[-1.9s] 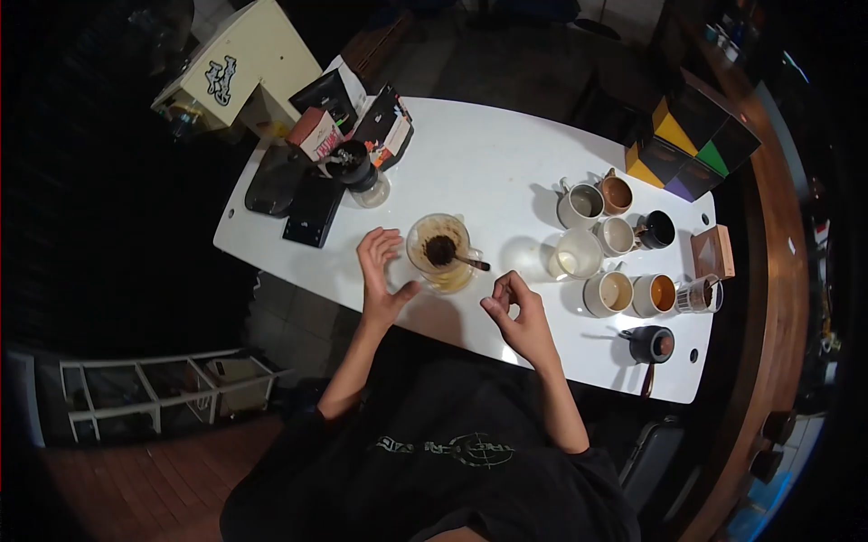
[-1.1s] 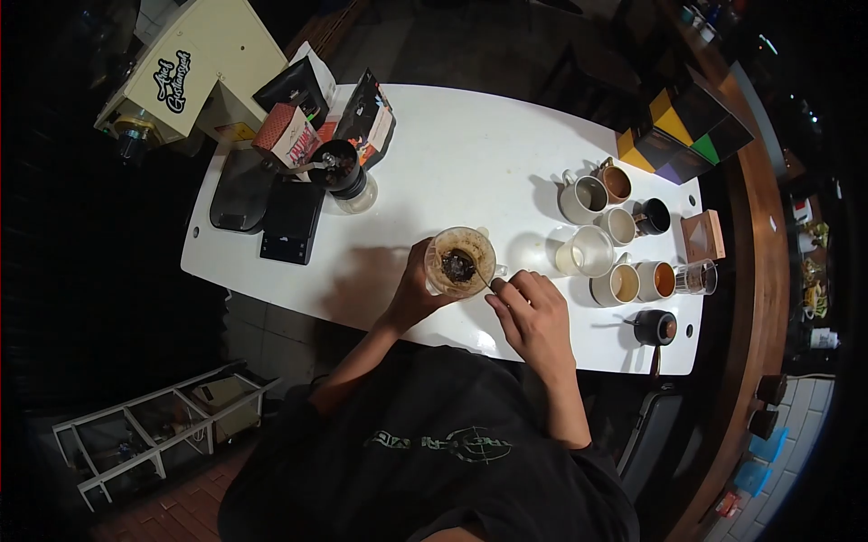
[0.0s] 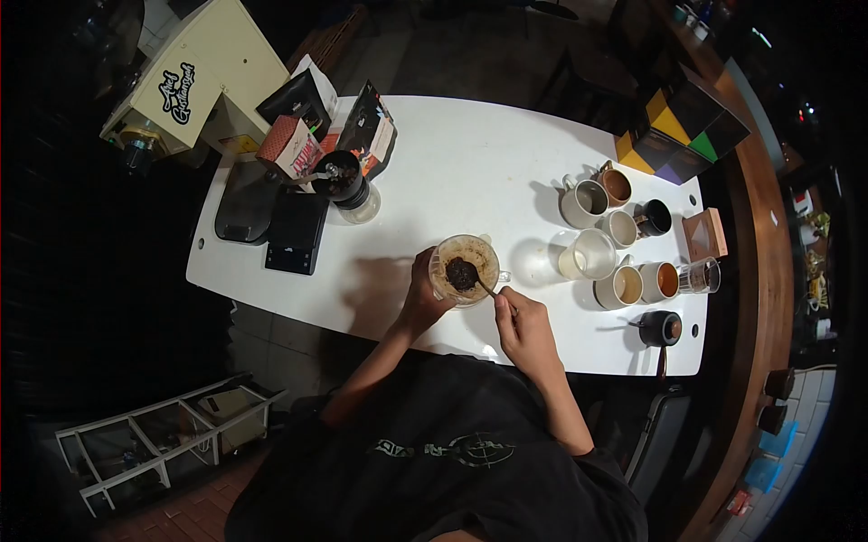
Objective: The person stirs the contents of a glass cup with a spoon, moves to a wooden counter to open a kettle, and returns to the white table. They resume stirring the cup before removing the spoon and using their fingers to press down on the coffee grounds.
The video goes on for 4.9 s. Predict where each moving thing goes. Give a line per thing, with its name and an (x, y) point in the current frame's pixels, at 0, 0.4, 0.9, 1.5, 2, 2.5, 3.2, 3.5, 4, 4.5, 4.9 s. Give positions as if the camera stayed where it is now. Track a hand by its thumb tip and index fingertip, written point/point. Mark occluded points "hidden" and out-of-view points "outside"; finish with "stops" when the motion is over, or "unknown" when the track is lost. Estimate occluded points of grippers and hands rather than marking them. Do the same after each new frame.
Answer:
right hand: (498, 298)/(504, 313) (491, 313)/(501, 315) (484, 313)/(495, 318) (488, 311)/(498, 313) (490, 307)/(497, 309) (491, 298)/(496, 293) (484, 298)/(490, 291) (480, 299)/(488, 292) (487, 296)/(496, 296) (472, 300)/(477, 300) (484, 304)/(488, 318)

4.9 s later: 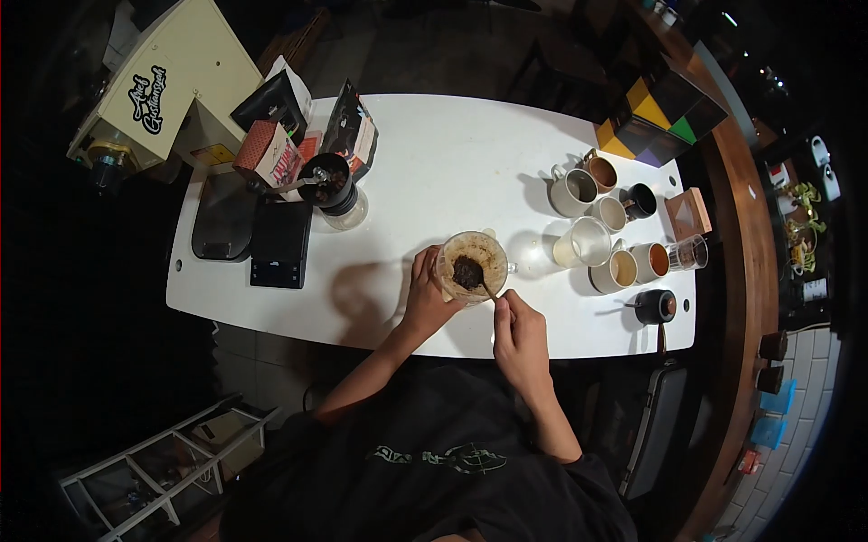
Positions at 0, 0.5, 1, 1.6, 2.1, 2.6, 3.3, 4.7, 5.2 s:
metal spoon: (488, 291) (492, 289) (503, 278) (486, 298) (486, 283) (505, 279) (495, 279) (484, 273) (489, 270)
right hand: (499, 301)/(502, 316) (511, 296)/(507, 324) (523, 290)/(524, 311) (497, 319)/(506, 320) (502, 295)/(509, 298) (516, 288)/(522, 277) (501, 304)/(511, 293) (488, 280)/(497, 281) (496, 274)/(506, 277)

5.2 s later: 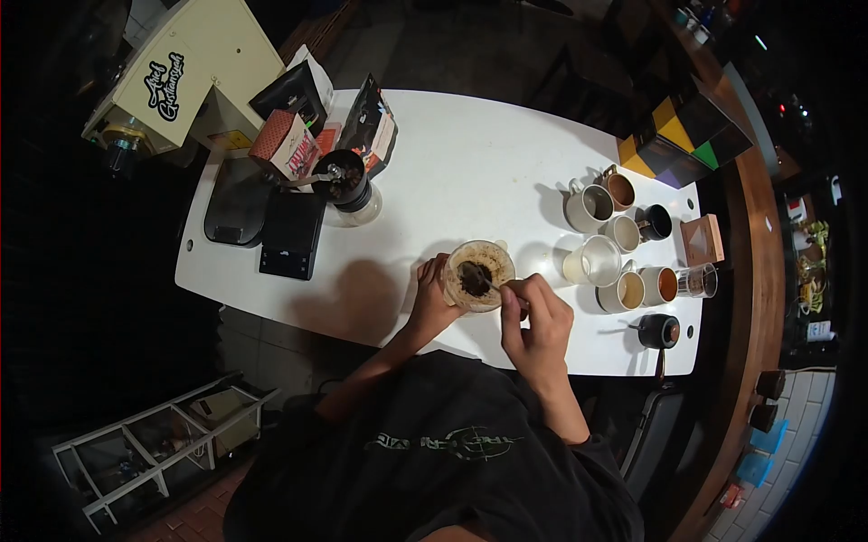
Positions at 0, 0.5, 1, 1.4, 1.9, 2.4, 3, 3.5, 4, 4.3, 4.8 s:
right hand: (500, 292)/(509, 296) (501, 304)/(510, 303) (513, 299)/(517, 306) (517, 300)/(512, 320) (516, 304)/(521, 315) (524, 299)/(525, 313) (508, 305)/(512, 316) (509, 316)/(514, 327) (509, 307)/(515, 319) (512, 296)/(513, 310) (533, 275)/(530, 305)

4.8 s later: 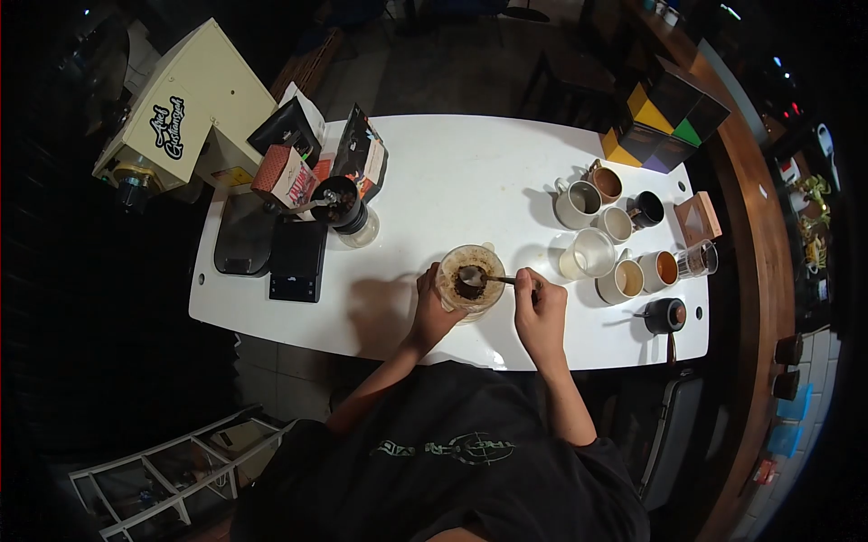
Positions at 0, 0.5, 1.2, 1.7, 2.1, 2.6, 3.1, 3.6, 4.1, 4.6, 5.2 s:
metal spoon: (498, 279) (495, 278) (485, 293) (487, 289) (481, 294) (486, 294) (489, 292) (493, 294) (486, 298) (487, 297) (498, 286)
right hand: (519, 268)/(521, 299) (513, 269)/(514, 291) (490, 301)/(497, 307) (492, 298)/(502, 303) (486, 305)/(497, 310) (493, 301)/(500, 307) (503, 286)/(507, 304) (507, 297)/(512, 313) (494, 307)/(499, 314) (504, 297)/(505, 303) (506, 296)/(511, 303)

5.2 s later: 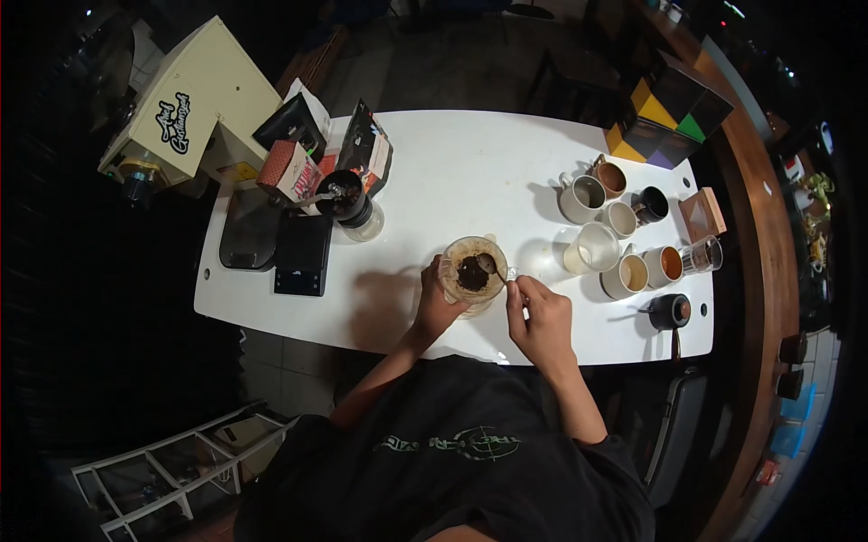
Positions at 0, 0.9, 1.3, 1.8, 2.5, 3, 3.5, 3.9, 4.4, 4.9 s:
metal spoon: (502, 278) (492, 284) (491, 282) (483, 281) (491, 264) (485, 278) (492, 282) (485, 290) (483, 289) (496, 279)
right hand: (510, 288)/(515, 295) (497, 292)/(505, 299) (495, 291)/(503, 299) (490, 290)/(496, 295) (498, 265)/(502, 261) (492, 284)/(495, 282) (497, 293)/(500, 289) (496, 301)/(494, 298) (501, 297)/(493, 292) (509, 287)/(504, 282)

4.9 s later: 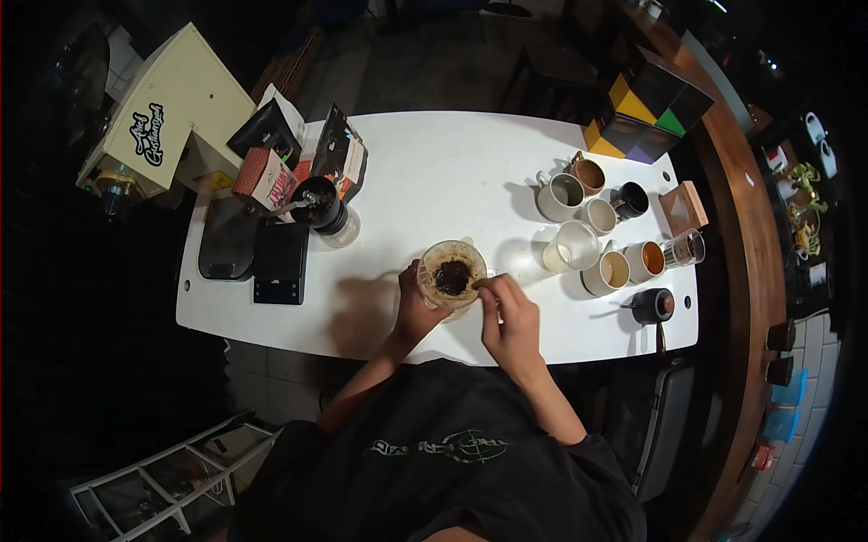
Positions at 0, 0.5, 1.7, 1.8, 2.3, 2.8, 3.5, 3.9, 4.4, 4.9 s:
metal spoon: (473, 283) (474, 285) (469, 293) (474, 287) (479, 287) (480, 284) (520, 279) (578, 281) (688, 271) (679, 218)
left hand: (454, 305)/(427, 262) (454, 307)/(429, 263) (456, 307)/(433, 264) (455, 305)/(426, 262) (461, 316)/(423, 258) (451, 328)/(409, 256) (452, 330)/(400, 265) (452, 335)/(404, 281) (518, 359)/(494, 316) (582, 361)/(562, 335)
right hand: (486, 291)/(481, 286) (483, 297)/(481, 293) (478, 305)/(475, 300) (482, 304)/(479, 298) (482, 297)/(484, 284) (498, 305)/(490, 289) (559, 287)/(542, 280) (617, 296)/(601, 285) (709, 276)/(701, 271) (693, 222)/(685, 218)

